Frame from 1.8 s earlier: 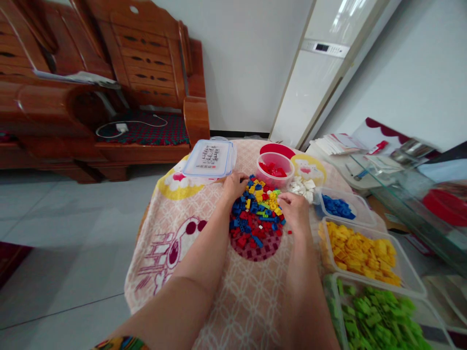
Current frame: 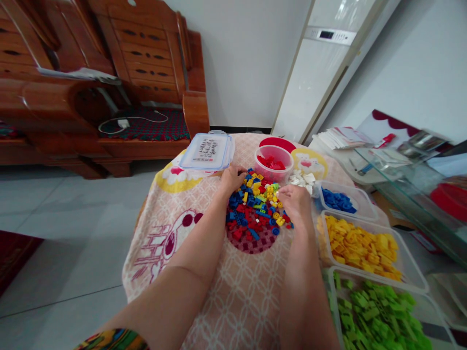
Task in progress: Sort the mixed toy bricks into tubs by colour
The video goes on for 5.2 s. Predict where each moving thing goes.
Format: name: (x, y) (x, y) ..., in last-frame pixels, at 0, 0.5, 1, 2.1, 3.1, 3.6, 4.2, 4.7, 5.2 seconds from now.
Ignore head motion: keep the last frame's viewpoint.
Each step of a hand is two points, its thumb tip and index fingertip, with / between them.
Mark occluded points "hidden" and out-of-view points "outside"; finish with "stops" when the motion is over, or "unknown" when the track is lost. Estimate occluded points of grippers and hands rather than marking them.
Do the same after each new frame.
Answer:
right hand: (278, 194)/(276, 194) (286, 191)/(281, 191) (260, 217)/(257, 216) (311, 186)/(316, 181) (280, 204)/(275, 206) (279, 199)/(275, 201) (297, 186)/(294, 183) (272, 200)/(274, 203) (275, 203)/(274, 204)

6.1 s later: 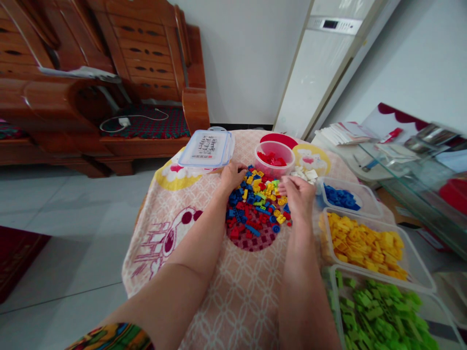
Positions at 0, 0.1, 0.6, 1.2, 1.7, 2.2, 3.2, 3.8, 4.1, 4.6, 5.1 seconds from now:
left hand: (243, 171)/(247, 169) (243, 171)/(247, 169) (242, 170)/(247, 169) (243, 171)/(247, 169) (243, 171)/(247, 169) (245, 172)/(248, 166) (260, 192)/(264, 194) (247, 172)/(249, 164) (246, 173)/(250, 167) stops
right hand: (284, 179)/(279, 179) (264, 184)/(258, 183) (258, 203)/(247, 208) (250, 202)/(245, 204) (248, 199)/(246, 202) (311, 180)/(312, 178) (275, 194)/(262, 187) (287, 195)/(275, 194) (268, 193)/(258, 191) (264, 209)/(269, 219) (275, 194)/(272, 196)

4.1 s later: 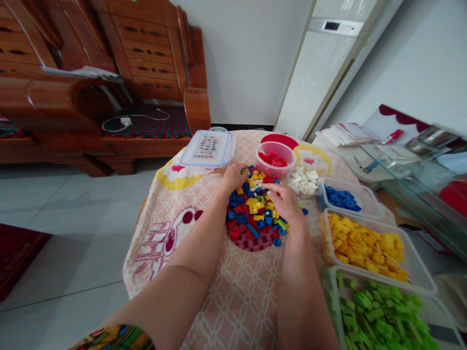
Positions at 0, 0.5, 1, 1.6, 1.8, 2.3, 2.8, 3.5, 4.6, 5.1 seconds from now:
white toy brick: hidden (273, 193) (273, 191) (300, 176) hidden hidden hidden hidden hidden hidden
white toy brick: (258, 183) (258, 183) (258, 183) (258, 183) (258, 183) (258, 183) (258, 183) (258, 183) (278, 181) hidden
right hand: (269, 193)/(259, 191) (265, 209)/(270, 219) (275, 194)/(273, 196) (299, 180)/(298, 177) (310, 182)/(312, 176) (272, 187)/(266, 185) (268, 191)/(261, 191) (292, 180)/(289, 172) (282, 186)/(279, 184) (307, 183)/(306, 177)

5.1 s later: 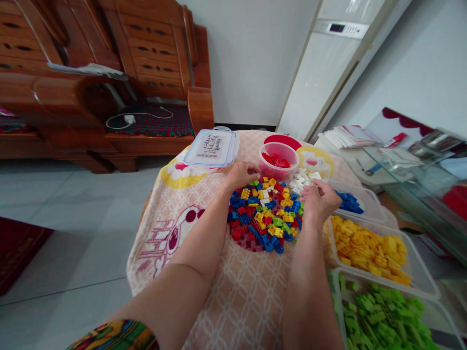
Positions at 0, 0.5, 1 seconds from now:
left hand: (258, 177)/(260, 175) (259, 190)/(264, 183) (256, 185)/(261, 180)
right hand: (310, 185)/(309, 179) (267, 193)/(266, 195) (271, 191)/(270, 193)

